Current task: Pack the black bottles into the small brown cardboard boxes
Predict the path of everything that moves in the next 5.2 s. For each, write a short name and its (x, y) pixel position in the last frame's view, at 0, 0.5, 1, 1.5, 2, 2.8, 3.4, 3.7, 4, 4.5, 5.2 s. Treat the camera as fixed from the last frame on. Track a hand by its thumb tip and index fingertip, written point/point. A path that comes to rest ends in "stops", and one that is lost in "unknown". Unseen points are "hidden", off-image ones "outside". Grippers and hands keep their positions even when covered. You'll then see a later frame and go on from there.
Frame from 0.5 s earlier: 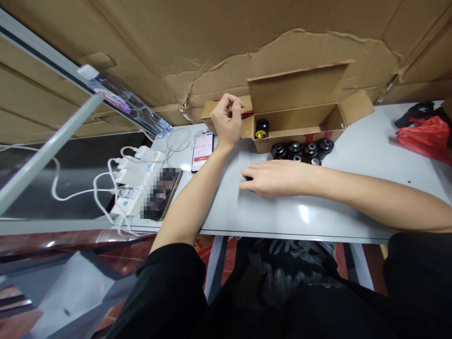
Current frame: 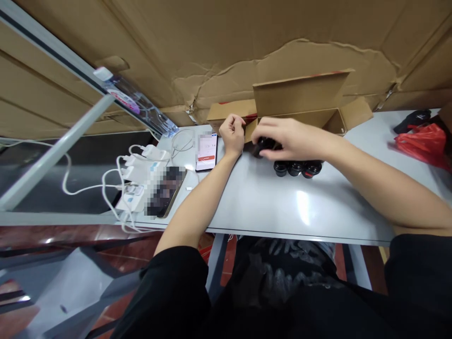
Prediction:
black bottle with red label: (266, 145) (282, 117) (285, 116) (287, 117) (287, 117) (289, 111) (286, 116) (290, 122) (286, 128) (282, 131) (279, 134)
right hand: (262, 149)/(252, 147) (280, 125)/(273, 114) (281, 121)/(276, 117) (281, 124)/(275, 116) (279, 127)/(271, 118) (278, 127)/(274, 112) (276, 132)/(271, 115) (278, 134)/(275, 120) (275, 140)/(275, 136) stops

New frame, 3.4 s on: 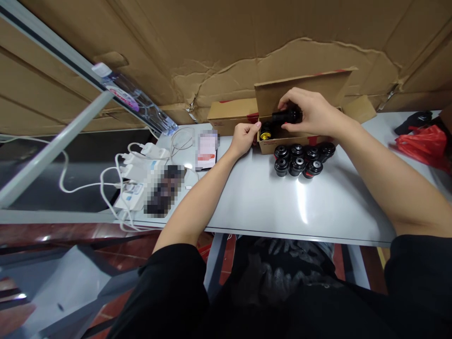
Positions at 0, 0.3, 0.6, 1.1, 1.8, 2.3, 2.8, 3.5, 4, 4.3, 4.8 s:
black bottle with red label: (287, 116) (291, 122) (287, 128) (283, 131) (280, 134) stops
black bottle with yellow base: (282, 167) (282, 167) (282, 167) (282, 167) (282, 167) (282, 167) (282, 167) (255, 185) (267, 153) (292, 113) (292, 111)
right hand: (277, 132)/(272, 114) (279, 134)/(276, 120) (276, 140)/(276, 136) (278, 141)/(274, 136) (276, 139)/(273, 137) (272, 135)/(275, 142) (280, 154)/(272, 149) (266, 185)/(259, 185) (267, 160)/(262, 156) (282, 126)/(277, 107) (285, 122)/(278, 110)

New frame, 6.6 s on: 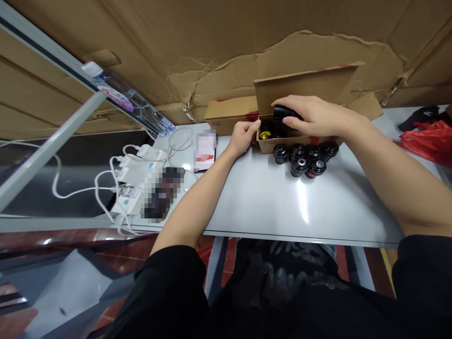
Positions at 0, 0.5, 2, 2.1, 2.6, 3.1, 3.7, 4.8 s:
black bottle with yellow base: (286, 113) (284, 114) (285, 117) (285, 116) (282, 124) stops
black bottle with red label: (280, 153) (280, 153) (280, 153) (280, 153) (280, 153) (280, 153) hidden (258, 165)
right hand: (282, 122)/(268, 109) (281, 127)/(268, 109) (280, 130)/(277, 115) (280, 129)/(277, 116) (284, 131)/(277, 123) (280, 129)/(283, 127) (276, 160)/(271, 163) (259, 166)/(254, 168)

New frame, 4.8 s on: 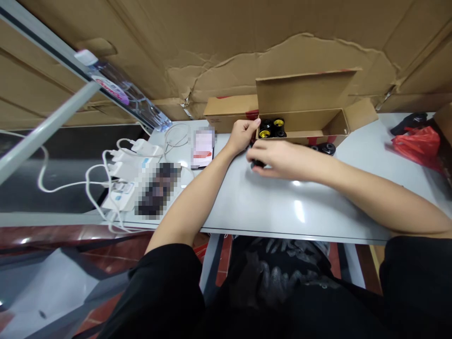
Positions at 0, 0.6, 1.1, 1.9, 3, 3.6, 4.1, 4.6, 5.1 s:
black bottle with red label: (257, 163) (309, 112) (307, 110) (305, 112) (308, 113) (307, 111) (306, 115) (306, 111) (308, 112)
right hand: (258, 164)/(253, 166) (292, 121)/(292, 108) (292, 115)/(298, 109) (291, 118)/(293, 110) (288, 121)/(299, 110) (287, 123)/(293, 110) (286, 128)/(293, 113) (289, 120)/(295, 107) (290, 123)/(295, 110)

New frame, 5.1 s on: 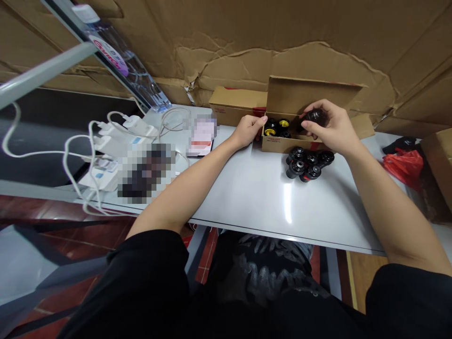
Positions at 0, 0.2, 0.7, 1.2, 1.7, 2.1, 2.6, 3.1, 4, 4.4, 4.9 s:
black bottle with red label: (312, 120) (311, 118) (306, 127) (305, 127) (299, 128) (296, 132) (300, 133) (301, 128) (296, 130) stops
right hand: (295, 127)/(301, 115) (297, 126)/(299, 114) (294, 135)/(295, 126) (295, 135)/(294, 126) (296, 136)/(292, 127) (299, 137)/(288, 135) (303, 143)/(293, 129) (294, 135)/(299, 128) (295, 132)/(300, 144) (293, 129)/(300, 144) (294, 172)/(291, 174)

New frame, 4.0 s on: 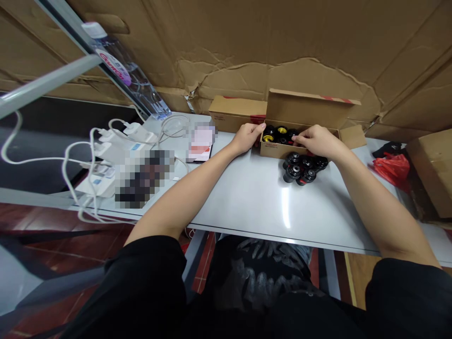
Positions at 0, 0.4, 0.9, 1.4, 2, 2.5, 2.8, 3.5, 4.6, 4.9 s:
black bottle with red label: (292, 172) (292, 172) (290, 174) (264, 183) (257, 178) (250, 188) (272, 165) (315, 128) (313, 128) (312, 126)
right hand: (291, 138)/(296, 149) (288, 135)/(296, 149) (290, 176)/(288, 178) (265, 186)/(257, 175) (260, 184)/(258, 178) (260, 189)/(244, 184) (278, 171)/(266, 164) (301, 137)/(302, 126) (298, 140)/(307, 125) (297, 134)/(305, 129)

